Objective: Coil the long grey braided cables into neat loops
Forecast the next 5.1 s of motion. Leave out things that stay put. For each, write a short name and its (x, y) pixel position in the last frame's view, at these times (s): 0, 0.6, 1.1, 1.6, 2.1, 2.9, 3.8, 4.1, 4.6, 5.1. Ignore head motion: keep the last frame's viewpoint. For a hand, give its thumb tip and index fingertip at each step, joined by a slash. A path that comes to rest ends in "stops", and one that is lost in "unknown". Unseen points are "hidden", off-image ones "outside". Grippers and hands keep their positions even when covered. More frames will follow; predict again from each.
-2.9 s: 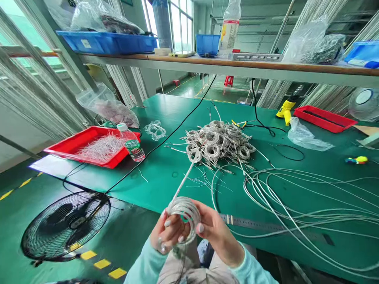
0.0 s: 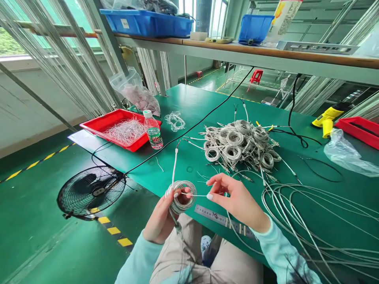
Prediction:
coiled grey braided cable: (181, 196) (185, 199) (189, 202) (190, 204) (192, 204) (195, 208) (191, 204) (193, 202) (194, 203) (196, 200)
thin white twist tie: (197, 196) (204, 198) (200, 191) (201, 193) (195, 197) (200, 200) hidden hidden hidden hidden
left hand: (175, 189)/(185, 189) (179, 192)/(189, 192) (182, 196)/(191, 198) (183, 196)/(193, 197) (186, 196)/(195, 196) (191, 195)/(197, 197) (191, 191)/(198, 186) (193, 190)/(201, 185) (197, 193)/(205, 188) (196, 189)/(203, 185)
right hand: (209, 194)/(208, 186) (209, 193)/(210, 183) (208, 184)/(207, 183) (211, 186)/(208, 186) (200, 192)/(200, 192) (205, 194)/(203, 195) (193, 226)/(193, 195) (196, 219)/(195, 194) (199, 223)/(198, 195) (193, 219)/(200, 191)

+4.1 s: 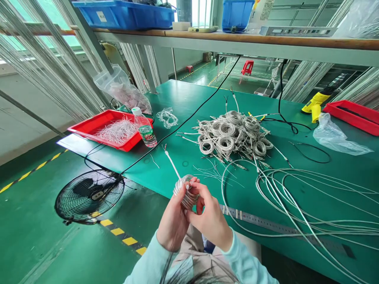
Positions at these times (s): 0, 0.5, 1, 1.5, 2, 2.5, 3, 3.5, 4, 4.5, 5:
coiled grey braided cable: (186, 193) (187, 194) (188, 191) (189, 192) (193, 190) (191, 187) (191, 186) (193, 185) (194, 185) (195, 184) (211, 152)
left hand: (185, 182)/(194, 177) (189, 184)/(197, 179) (188, 180)/(195, 176) (188, 183)/(196, 176) (192, 182)/(199, 176) (189, 180)/(199, 174) (189, 179)/(199, 175) (193, 179)/(204, 174) (196, 179)/(205, 173) (199, 178)/(208, 172) (216, 148)/(224, 147)
right hand: (190, 209)/(188, 186) (193, 212)/(191, 187) (186, 209)/(192, 182) (188, 211)/(194, 183) (193, 199)/(195, 192) (196, 195)/(196, 186) (198, 195)/(198, 198) (197, 196)/(199, 198) (200, 194)/(202, 186) (202, 190)/(200, 185) (215, 157)/(214, 154)

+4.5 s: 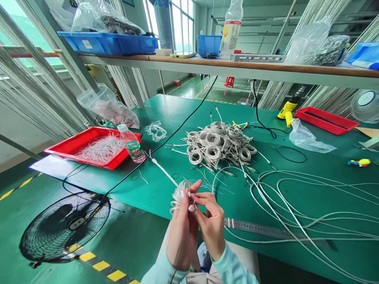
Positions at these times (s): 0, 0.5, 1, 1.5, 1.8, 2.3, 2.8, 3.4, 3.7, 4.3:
coiled grey braided cable: (184, 198) (198, 165) (219, 161) (232, 166) (248, 158) (237, 183) (234, 195) (228, 214) (229, 230) (230, 250)
thin white twist tie: (193, 201) hidden hidden hidden hidden (241, 175) (243, 186) (245, 205) (248, 216) (252, 239)
left hand: (187, 192)/(196, 184) (202, 160)/(210, 158) (227, 158)/(233, 154) (249, 163)/(246, 165) (267, 183)/(262, 169) (243, 194)/(242, 169) (245, 193)/(236, 188) (242, 213)/(236, 209) (247, 226)/(239, 224) (254, 254)/(242, 248)
right hand: (190, 204)/(188, 199) (203, 168)/(202, 165) (227, 165)/(222, 165) (243, 166)/(242, 162) (261, 156)/(256, 153) (247, 174)/(244, 180) (244, 181)/(242, 186) (252, 207)/(247, 200) (264, 220)/(251, 214) (265, 238)/(253, 231)

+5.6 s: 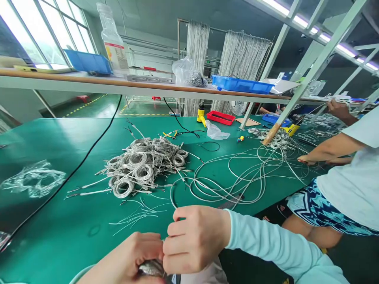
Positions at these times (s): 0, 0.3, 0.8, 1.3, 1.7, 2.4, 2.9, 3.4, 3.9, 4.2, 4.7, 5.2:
coiled grey braided cable: (154, 271) (158, 270) (161, 258) (152, 229) (159, 251) (150, 233) (157, 254) (156, 234) (156, 261) (157, 250) (156, 260) (149, 243)
thin white twist tie: hidden hidden (169, 250) hidden hidden hidden hidden hidden hidden hidden (166, 257) (166, 258)
left hand: outside/(162, 279) outside/(164, 274) (176, 265)/(162, 256) (156, 236)/(160, 233) (171, 259)/(155, 254) (159, 239)/(159, 240) (173, 265)/(156, 258) (167, 238)/(162, 239) (170, 280)/(154, 263) (169, 262)/(157, 259) (173, 283)/(158, 265) (161, 258)/(160, 251)
right hand: (166, 258)/(173, 257) (169, 264)/(180, 254) (172, 245)/(187, 250) (169, 226)/(179, 240) (172, 238)/(168, 231) (165, 231)/(176, 245) (170, 251)/(174, 239) (167, 229)/(179, 245) (168, 247)/(172, 236) (168, 244)/(180, 258) (169, 257)/(176, 242) (166, 251)/(176, 255)

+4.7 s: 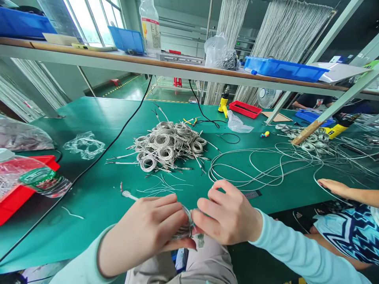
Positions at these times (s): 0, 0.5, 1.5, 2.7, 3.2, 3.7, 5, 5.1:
coiled grey braided cable: (181, 223) (177, 208) (181, 228) (183, 216) (184, 215) (178, 214) (182, 208) (183, 207)
thin white twist tie: (190, 223) (190, 224) (190, 224) hidden (186, 199) (189, 210) (187, 194) (187, 193)
left hand: (196, 245)/(182, 227) (188, 222)/(184, 217) (198, 252)/(184, 230) (198, 232)/(189, 221) (193, 208)/(182, 208) (191, 225)/(170, 211) (191, 191)/(180, 188) (189, 193)/(181, 189)
right hand: (195, 224)/(198, 213) (193, 217)/(198, 224) (202, 222)/(198, 216) (202, 217)/(211, 236) (200, 215)/(191, 200) (196, 225)/(190, 207) (185, 211)/(183, 205) (186, 208)/(182, 205)

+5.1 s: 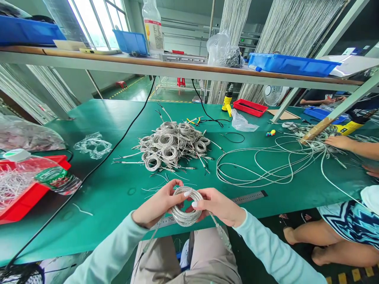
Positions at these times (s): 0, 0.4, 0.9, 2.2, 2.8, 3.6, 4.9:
coiled grey braided cable: (187, 206) (187, 201) (188, 196) (176, 218) (176, 215) (156, 211) (152, 207)
left hand: (192, 192)/(184, 188) (188, 202)/(188, 193) (190, 194)/(187, 186) (176, 222)/(173, 225) (177, 194)/(171, 209) (161, 193)/(158, 202) (152, 190)/(155, 200)
right hand: (189, 207)/(185, 204) (189, 205)/(187, 197) (187, 207)/(186, 192) (183, 216)/(184, 207) (177, 213)/(178, 204) (154, 218)/(160, 206) (173, 235)/(166, 229)

